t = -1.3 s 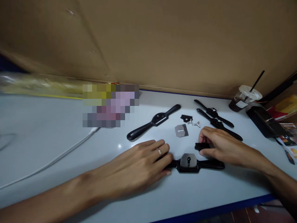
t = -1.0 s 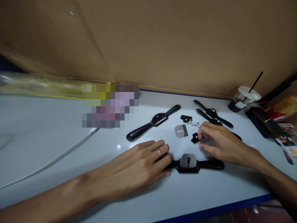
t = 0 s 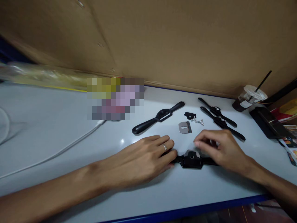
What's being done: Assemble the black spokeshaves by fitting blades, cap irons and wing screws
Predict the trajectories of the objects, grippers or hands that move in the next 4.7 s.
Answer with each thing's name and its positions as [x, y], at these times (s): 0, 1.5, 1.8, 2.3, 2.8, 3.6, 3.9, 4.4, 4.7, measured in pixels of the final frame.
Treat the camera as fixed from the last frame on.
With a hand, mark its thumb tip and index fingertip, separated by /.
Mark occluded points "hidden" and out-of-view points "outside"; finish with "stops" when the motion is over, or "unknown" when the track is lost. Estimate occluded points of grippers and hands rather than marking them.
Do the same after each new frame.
black spokeshave: [191, 162] [190, 161] [191, 160] [189, 160] [191, 160] [191, 162] [189, 162] [189, 161] [185, 159]
black cap iron: [192, 160] [192, 160] [192, 160] [192, 160] [192, 160] [192, 160] [192, 160] [192, 160] [186, 159]
silver wing screw: [201, 122] [194, 152] [193, 152] [191, 154] [192, 153] [192, 155] [190, 153] [191, 155] [185, 154]
left hand: [174, 162]/[173, 157] [170, 158]/[176, 157] [171, 158]/[175, 157] [172, 158]/[176, 156] [169, 157]/[177, 156] [167, 156]/[178, 156] [170, 157]/[178, 156] [170, 158]/[177, 158] [168, 160]/[176, 155]
right hand: [195, 141]/[197, 148] [199, 151]/[203, 159] [198, 151]/[200, 159] [196, 153]/[197, 159] [194, 149]/[192, 150] [192, 160]/[189, 157] [189, 152]/[196, 162] [188, 161]/[199, 167] [199, 161]/[193, 153]

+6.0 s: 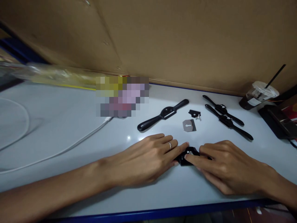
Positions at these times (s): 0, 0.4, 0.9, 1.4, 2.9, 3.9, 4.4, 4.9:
left hand: [178, 160]/[187, 147] [179, 160]/[187, 146] [178, 160]/[186, 146] [178, 159]/[186, 146] [178, 158]/[186, 148] [178, 159]/[181, 152] stops
right hand: [204, 165]/[192, 161] [205, 159]/[199, 161] [205, 159]/[198, 161] [205, 162]/[192, 160] [206, 159]/[198, 154] [192, 155]/[192, 153] [189, 154]/[197, 155] [189, 152]/[197, 157]

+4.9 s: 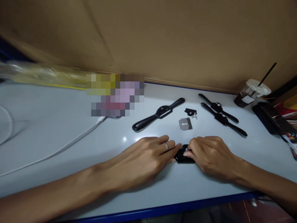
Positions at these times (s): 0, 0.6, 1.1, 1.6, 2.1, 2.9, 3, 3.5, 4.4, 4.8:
black spokeshave: [186, 155] [188, 150] [206, 134] [212, 123] stops
black spokeshave: [164, 111] [164, 111] [165, 110] [163, 113] [161, 149] [185, 149] [186, 148] [186, 149] stops
black cap iron: [184, 155] [187, 150] hidden hidden hidden hidden [212, 121] stops
slotted steel blade: [185, 124] [185, 124] [185, 124] [185, 124] [185, 124] [185, 124] [185, 124] [185, 123] [188, 145] [186, 147]
silver wing screw: [187, 151] hidden hidden hidden hidden hidden [214, 119] stops
silver wing screw: [195, 116] [195, 116] [195, 116] [195, 116] [195, 116] [208, 111] [211, 104] [207, 110] [199, 122] [199, 122]
left hand: [172, 154]/[177, 152] [168, 137]/[173, 134] [152, 123]/[164, 115] [158, 125]/[164, 123] [163, 153]/[165, 162] [165, 163]/[184, 158] [171, 153]/[177, 150] [174, 146]/[171, 149] [170, 149]/[170, 150] [169, 150]/[172, 149]
right hand: [185, 149]/[193, 154] [192, 146]/[194, 152] [214, 136]/[208, 137] [218, 121]/[212, 121] [212, 113]/[205, 109] [211, 110]/[211, 112] [212, 106]/[212, 109] [191, 128]/[184, 116] [191, 140]/[195, 147] [189, 141]/[191, 148]

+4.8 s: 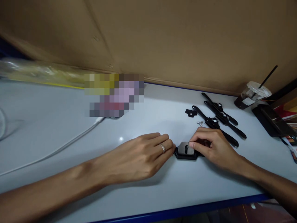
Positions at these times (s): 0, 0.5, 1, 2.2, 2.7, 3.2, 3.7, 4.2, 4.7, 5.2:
black cap iron: [191, 113] [191, 113] [191, 113] [191, 134] [202, 140] [207, 138] [186, 152] [186, 155] stops
left hand: [169, 153]/[172, 151] [171, 155]/[172, 155] [171, 155]/[172, 155] [171, 154]/[169, 157] stops
right hand: [189, 143]/[191, 150] [191, 146]/[195, 154] [191, 147]/[195, 155] [199, 137]/[188, 133] [199, 142]/[202, 139] [206, 137]/[197, 131] [191, 150]/[197, 154] [208, 121]/[205, 125] [206, 123]/[201, 122] [203, 124]/[203, 126]

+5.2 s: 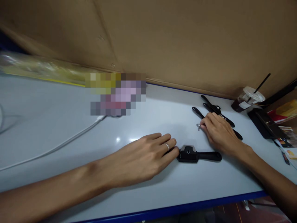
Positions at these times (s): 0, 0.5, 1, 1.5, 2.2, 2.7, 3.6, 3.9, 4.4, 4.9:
silver wing screw: [199, 126] [191, 147] [188, 146] [186, 146] [186, 146] [189, 150] stops
right hand: [202, 125]/[202, 127] [195, 145]/[196, 150] [195, 145]/[195, 151] [189, 149]/[187, 150] [188, 148]/[189, 154] [187, 146]/[188, 152] [189, 144]/[190, 151] [190, 151]/[195, 164] [192, 146]/[194, 154] [192, 146]/[194, 155]

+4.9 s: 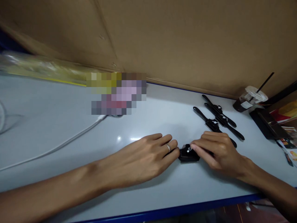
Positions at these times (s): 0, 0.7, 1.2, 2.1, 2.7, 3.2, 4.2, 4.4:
left hand: [172, 152]/[173, 155] [169, 150]/[183, 142] [170, 155]/[176, 148] [168, 154]/[177, 149] [168, 154]/[178, 148] [168, 155]/[179, 151] [169, 154]/[176, 149] [169, 154]/[176, 149]
right hand: [193, 146]/[195, 155] [202, 157]/[193, 151] [203, 155]/[200, 157] [203, 159]/[193, 150] [202, 158]/[202, 158] [206, 155]/[188, 144] [203, 154]/[189, 150] [203, 150]/[196, 152]

